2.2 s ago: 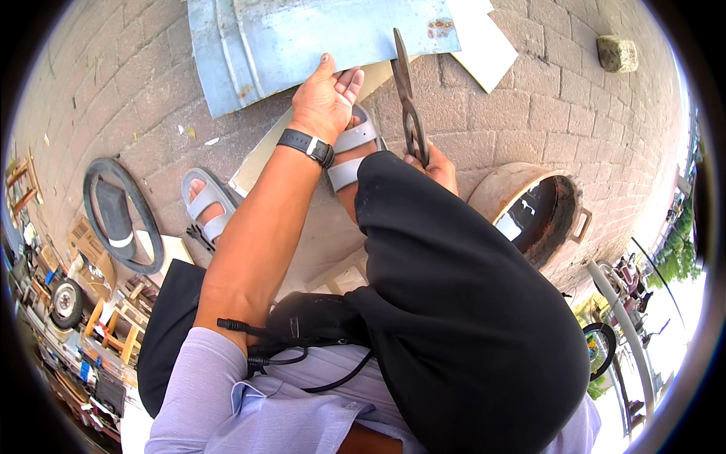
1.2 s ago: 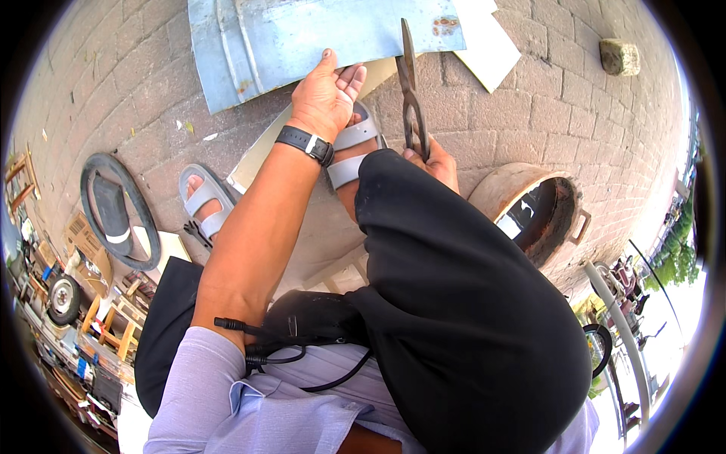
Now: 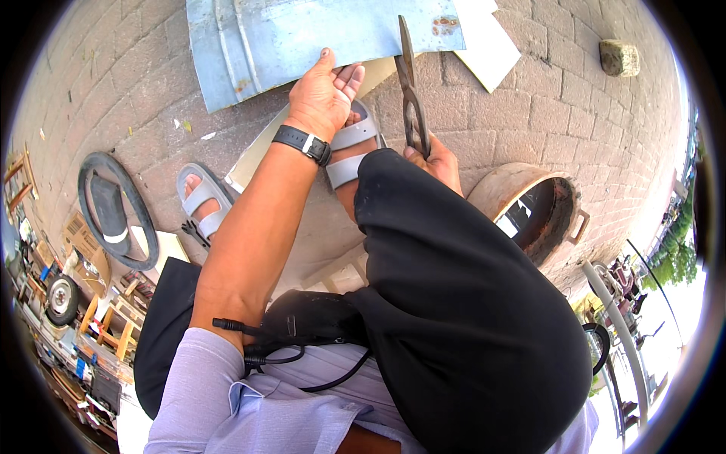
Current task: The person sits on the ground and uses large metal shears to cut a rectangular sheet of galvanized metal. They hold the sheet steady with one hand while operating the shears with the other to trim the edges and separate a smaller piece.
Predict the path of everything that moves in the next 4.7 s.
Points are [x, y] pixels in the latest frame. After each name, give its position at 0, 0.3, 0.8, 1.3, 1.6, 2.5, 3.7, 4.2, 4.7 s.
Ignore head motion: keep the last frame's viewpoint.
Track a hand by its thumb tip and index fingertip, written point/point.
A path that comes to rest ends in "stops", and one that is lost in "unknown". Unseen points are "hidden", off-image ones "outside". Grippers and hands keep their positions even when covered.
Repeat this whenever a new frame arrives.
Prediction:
large metal shears: [410, 90] [410, 90] [409, 90] [404, 90] [404, 90] [399, 91] [402, 94] [407, 78] [404, 76]
right hand: [409, 152]/[414, 129] [409, 151]/[415, 129] [407, 151]/[411, 132] [399, 149]/[400, 145] [399, 150]/[401, 153] [393, 143]/[394, 142] [408, 169]/[414, 165] [409, 152]/[412, 150] [402, 145]/[403, 146]

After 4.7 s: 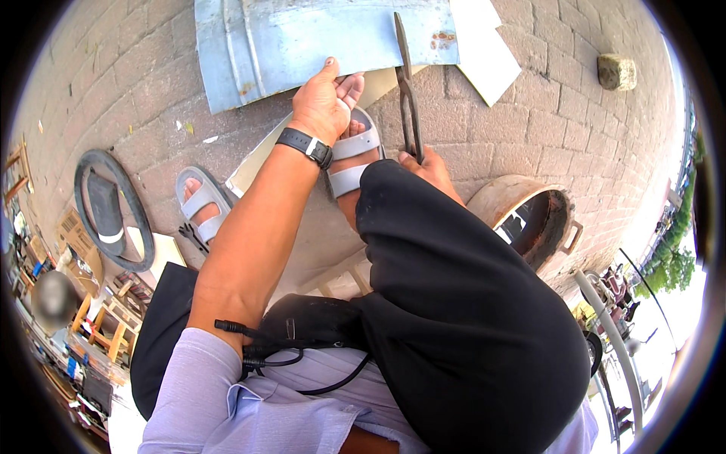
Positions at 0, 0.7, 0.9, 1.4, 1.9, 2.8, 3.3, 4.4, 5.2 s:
large metal shears: [407, 87] [409, 89] [408, 89] [407, 89] [408, 89] [416, 71] [414, 70] [412, 72] [408, 74]
left hand: [333, 60]/[336, 65] [333, 58]/[341, 68] [333, 58]/[340, 69] [334, 58]/[341, 68] [334, 57]/[343, 68] [337, 59]/[345, 69] [338, 59]/[342, 65] [337, 60]/[342, 67] [369, 96]/[353, 93]
right hand: [403, 156]/[403, 156] [403, 153]/[402, 156] [401, 152]/[400, 157] [395, 150]/[401, 157] [409, 160]/[420, 154] [413, 119]/[418, 99] [403, 120]/[403, 114] [400, 135]/[391, 129] [395, 138]/[391, 137]

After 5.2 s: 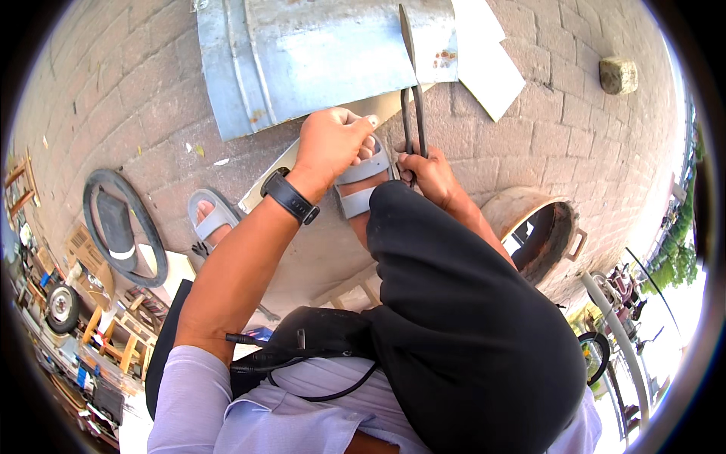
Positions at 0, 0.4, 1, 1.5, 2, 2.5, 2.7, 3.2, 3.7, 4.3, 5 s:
large metal shears: [414, 93] [412, 93] [411, 92] [409, 92] [413, 91] [421, 77] [421, 76] [423, 77] [421, 80] [421, 82] [423, 76]
left hand: [377, 121]/[361, 116] [335, 84]/[344, 49] [339, 83]/[346, 49] unknown
right hand: [403, 158]/[398, 157] [402, 156]/[401, 161] [401, 150]/[404, 159] [408, 152]/[415, 153] [413, 147]/[416, 142] [415, 123]/[414, 116] [410, 123]/[404, 118] [409, 124]/[406, 125] [406, 121]/[406, 127] [406, 113]/[405, 128] [419, 131]/[423, 125]

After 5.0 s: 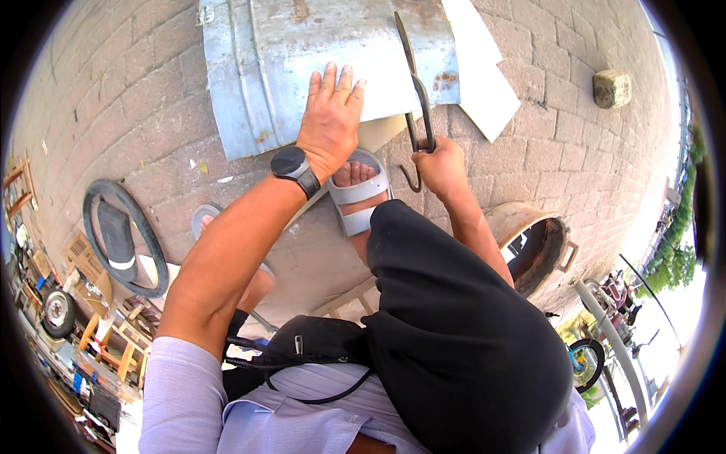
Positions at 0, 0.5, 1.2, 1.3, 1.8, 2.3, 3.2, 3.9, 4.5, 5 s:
large metal shears: [422, 99] [424, 77] [421, 81] [420, 81] [418, 82] [414, 118] [424, 73] [430, 59] [426, 60] [422, 58]
right hand: [418, 152]/[421, 146] [415, 128]/[410, 117] [406, 125]/[400, 127] [404, 125]/[399, 127] [399, 123]/[397, 128] [405, 133]/[406, 135] [413, 126]/[406, 127] [415, 109]/[412, 110] [408, 114]/[408, 111] [404, 109]/[406, 111]

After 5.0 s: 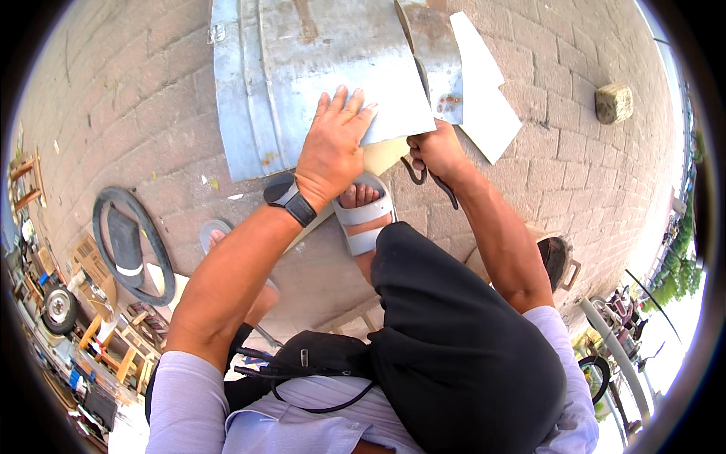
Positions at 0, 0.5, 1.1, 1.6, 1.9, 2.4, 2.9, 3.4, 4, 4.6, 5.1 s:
large metal shears: [424, 82] [424, 163] [429, 70] [427, 70] [428, 70] [428, 68] [424, 68] [423, 151] [419, 152] [420, 58] [423, 55]
right hand: [407, 132]/[409, 134] [415, 136]/[415, 129] [412, 107]/[407, 103] [409, 110]/[397, 109] [412, 112]/[400, 109] [419, 110]/[402, 111] [410, 102]/[402, 113] [398, 108]/[400, 116] [397, 117]/[399, 113] [397, 95]/[397, 99] [404, 95]/[397, 96]

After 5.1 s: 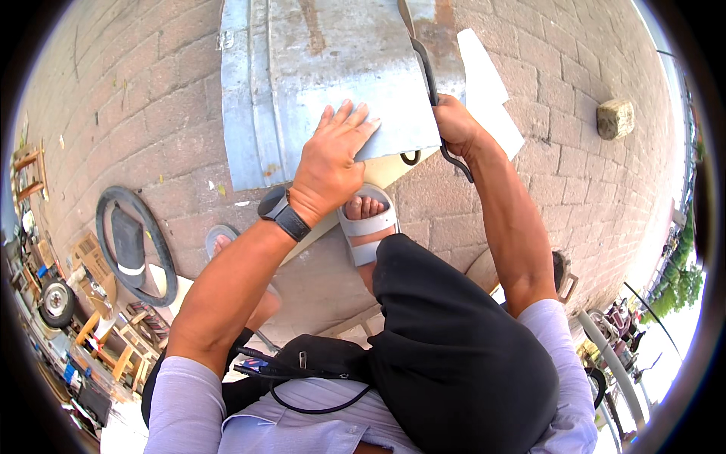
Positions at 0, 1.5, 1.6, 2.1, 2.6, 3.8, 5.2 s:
galvanized metal sheet: [343, 77] [341, 79] [341, 79] [341, 80] [341, 81] [337, 89] [262, 77]
large metal shears: [430, 72] [418, 72] [417, 70] [419, 73] [420, 72] [423, 125] [436, 152]
right hand: [410, 111]/[403, 112] [398, 103]/[390, 111] [397, 105]/[390, 112] [397, 114]/[396, 123] [400, 116]/[399, 122] [431, 186]/[422, 172] [438, 230]/[422, 210]

